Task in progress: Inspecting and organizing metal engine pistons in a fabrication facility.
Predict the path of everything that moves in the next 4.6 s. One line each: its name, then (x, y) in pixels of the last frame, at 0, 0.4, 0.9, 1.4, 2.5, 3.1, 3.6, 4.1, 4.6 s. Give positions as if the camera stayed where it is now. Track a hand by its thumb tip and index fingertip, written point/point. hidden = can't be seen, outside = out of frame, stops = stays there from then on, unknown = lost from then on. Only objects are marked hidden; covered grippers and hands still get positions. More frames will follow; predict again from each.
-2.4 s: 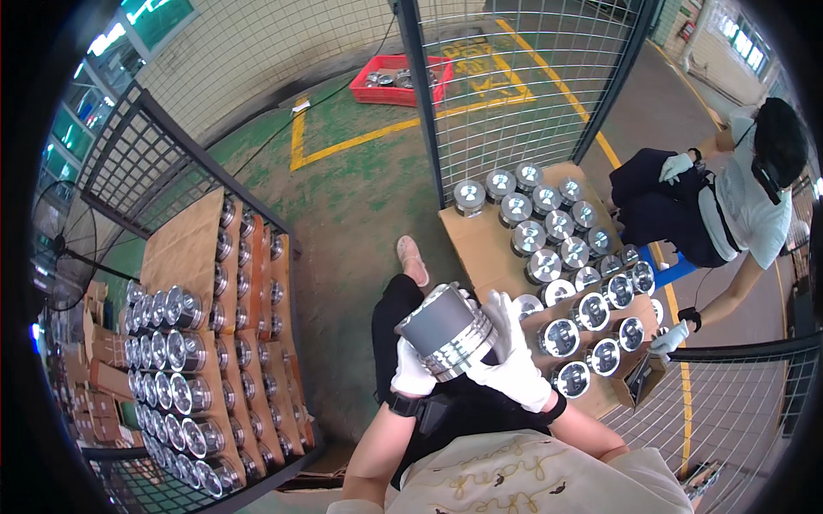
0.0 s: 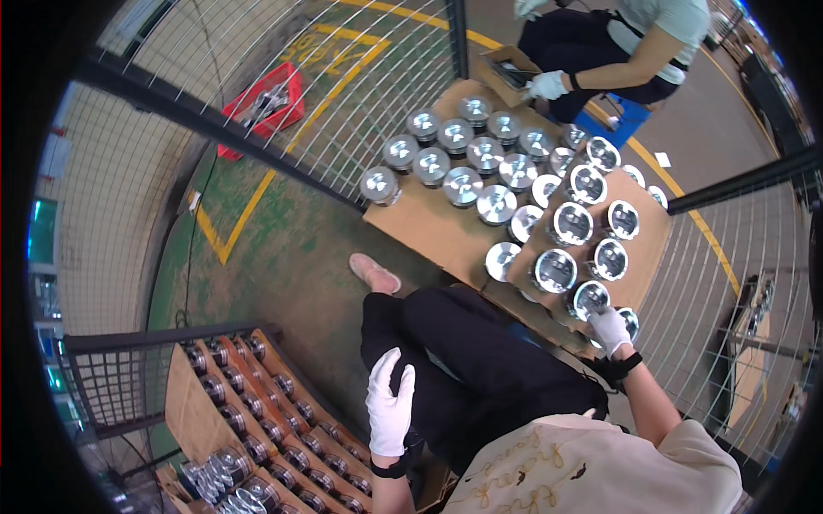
silver metal piston: (379, 185) (379, 185) (423, 140) (432, 259) (450, 392) (435, 403) (504, 391) (602, 295) (630, 279)
left hand: (411, 373)/(397, 354) (367, 396)/(356, 386) (377, 391)/(372, 383) (377, 367)/(367, 360) (414, 385)/(400, 352) (444, 402)/(394, 359) (527, 406)/(462, 365) (515, 358)/(489, 316) (389, 394)/(367, 375)
right hand: (588, 315)/(589, 316) (425, 221)/(432, 236) (404, 184)/(406, 177) (467, 273)/(447, 251) (478, 373)/(457, 313) (489, 337)/(439, 341) (534, 331)/(498, 317) (608, 302)/(603, 296) (625, 292)/(624, 291)

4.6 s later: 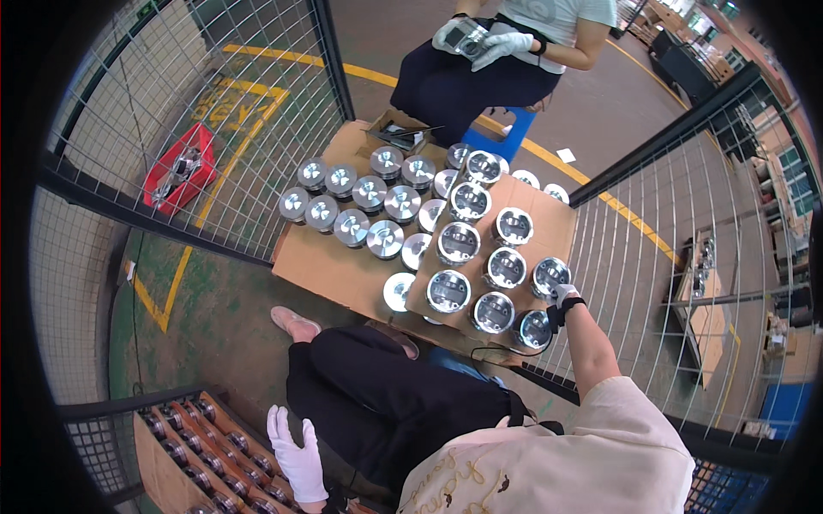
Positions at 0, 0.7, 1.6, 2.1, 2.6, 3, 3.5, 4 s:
silver metal piston: (351, 226) (351, 226) (353, 269) (345, 364) (352, 409) (327, 405) (335, 403) (388, 386)
left hand: (305, 427)/(283, 412) (310, 407)/(286, 392) (302, 415)/(283, 406) (299, 372)/(291, 354) (314, 412)/(314, 408) (307, 421)/(302, 395) (311, 424)/(290, 397) (402, 431)/(313, 402)
right hand: (547, 292)/(547, 291) (372, 271)/(371, 283) (356, 278)/(354, 279) (365, 372)/(345, 341) (362, 407)/(339, 394) (347, 409)/(308, 380) (348, 371)/(326, 382) (375, 355)/(354, 355)

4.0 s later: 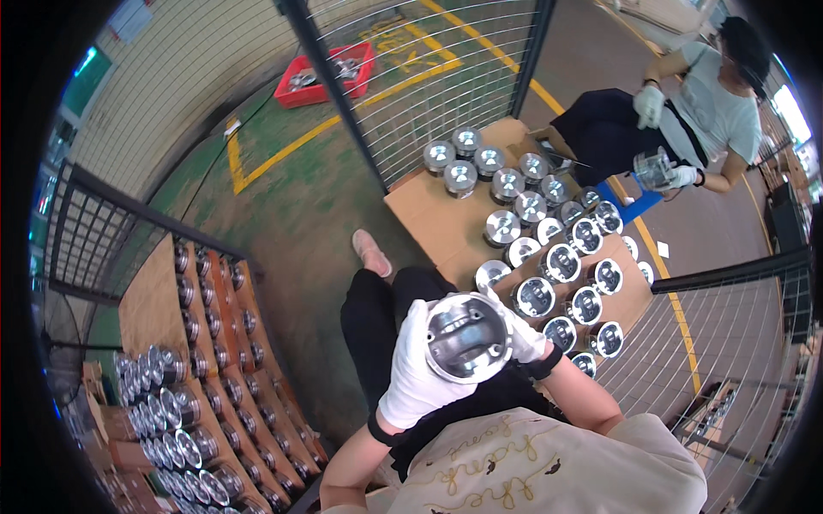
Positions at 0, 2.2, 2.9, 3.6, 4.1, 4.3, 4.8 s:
silver metal piston: (468, 338) (627, 314) stops
silver metal piston: (502, 227) (502, 227) (501, 241) (452, 284) (438, 333) (439, 323) (402, 341)
left hand: (482, 373)/(429, 305) (361, 343)/(353, 328) (341, 345)/(335, 332) (418, 267)/(417, 262) (413, 315)/(415, 313) (412, 325)/(396, 300) (384, 313)/(413, 291)
right hand: (487, 301)/(459, 296) (493, 255)/(481, 258) (497, 246)/(492, 242) (462, 308)/(459, 271) (449, 330)/(430, 314) (455, 323)/(444, 299) (445, 349)/(446, 295)

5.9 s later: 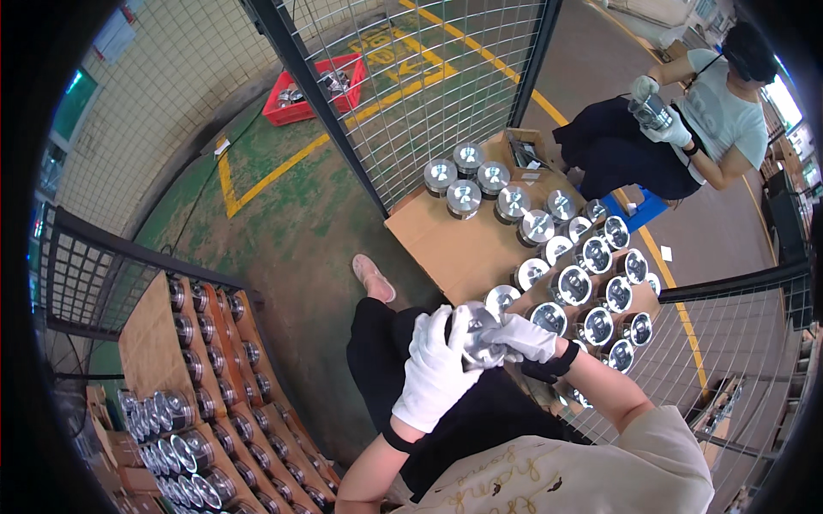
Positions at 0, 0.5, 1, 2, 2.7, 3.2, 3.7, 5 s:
silver metal piston: (476, 335) (473, 263) (465, 260) stops
silver metal piston: (503, 301) (503, 301) (503, 301) (496, 304) (470, 328) (419, 405) (437, 376) (483, 386)
left hand: (476, 360)/(461, 310) (412, 321)/(421, 290) (412, 319)/(414, 300) (398, 364)/(395, 339) (405, 336)/(405, 315) (389, 346)/(391, 340) (385, 359)/(386, 333) (497, 408)/(443, 354)
right hand: (484, 338)/(476, 339) (479, 274)/(476, 275) (472, 299)/(463, 304) (483, 319)/(485, 320) (491, 332)/(482, 328) (457, 408)/(454, 357) (465, 371)/(437, 337) (494, 327)/(463, 333)

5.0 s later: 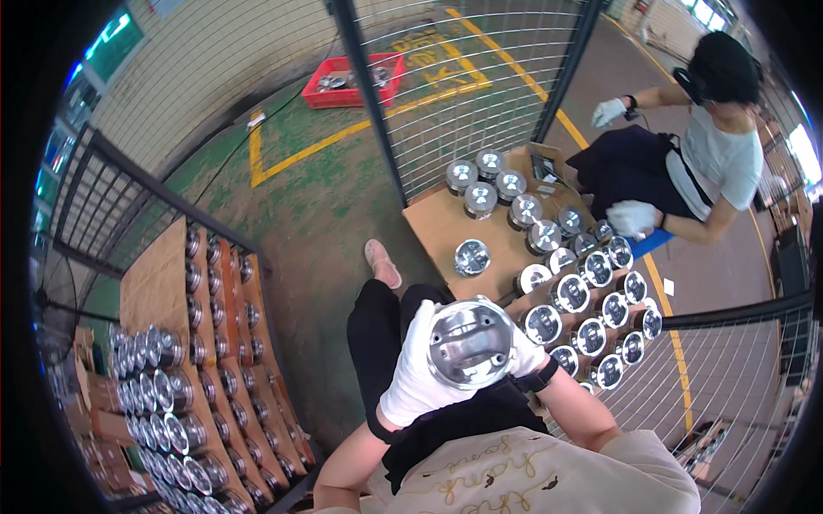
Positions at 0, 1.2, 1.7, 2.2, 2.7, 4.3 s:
silver metal piston: (472, 343) (486, 294) stops
silver metal piston: (534, 279) (534, 279) (534, 279) (529, 283) (537, 285) (532, 246)
left hand: (483, 377)/(439, 310) (407, 316)/(398, 288) (415, 322)/(411, 299) (409, 327)/(406, 308) (422, 324)/(419, 307) (412, 339)/(409, 321)
right hand: (489, 302)/(460, 308) (485, 301)/(490, 305) (511, 300)/(504, 307) (531, 283)/(515, 286) (533, 294)/(528, 292) (520, 268)/(516, 266)

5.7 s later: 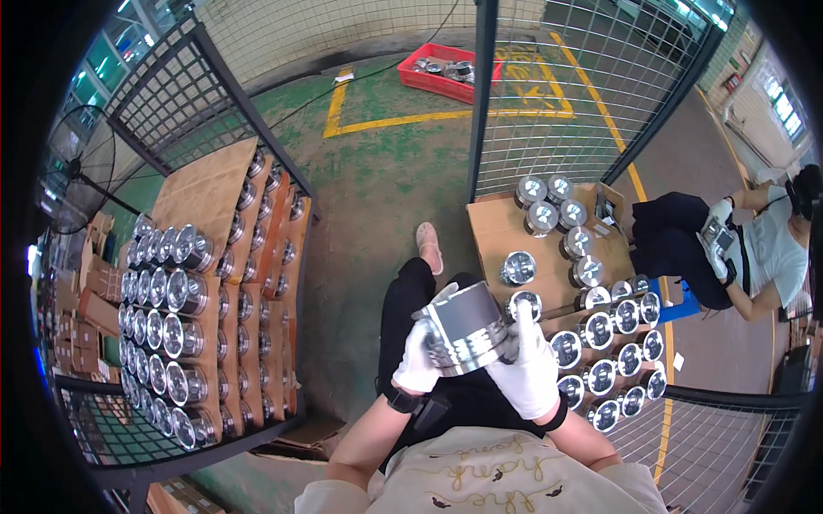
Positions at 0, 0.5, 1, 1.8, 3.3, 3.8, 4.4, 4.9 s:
silver metal piston: (463, 329) (466, 312) (501, 326) (567, 292) (562, 297) stops
silver metal piston: (586, 271) (586, 271) (586, 271) (586, 271) (599, 276) (587, 274) (500, 332) (499, 318)
left hand: (426, 316)/(448, 300) (441, 303)/(449, 266) (505, 356)/(470, 281) (447, 294)/(445, 268) (414, 303)/(414, 286) (470, 308)/(468, 289) (482, 297)/(484, 297) (464, 313)/(462, 290)
right hand: (486, 352)/(522, 301) (517, 310)/(479, 300) (524, 312)/(505, 302) (564, 307)/(563, 302) (589, 289)/(588, 292) (572, 305)/(567, 300) (506, 344)/(513, 309) (505, 336)/(498, 319)

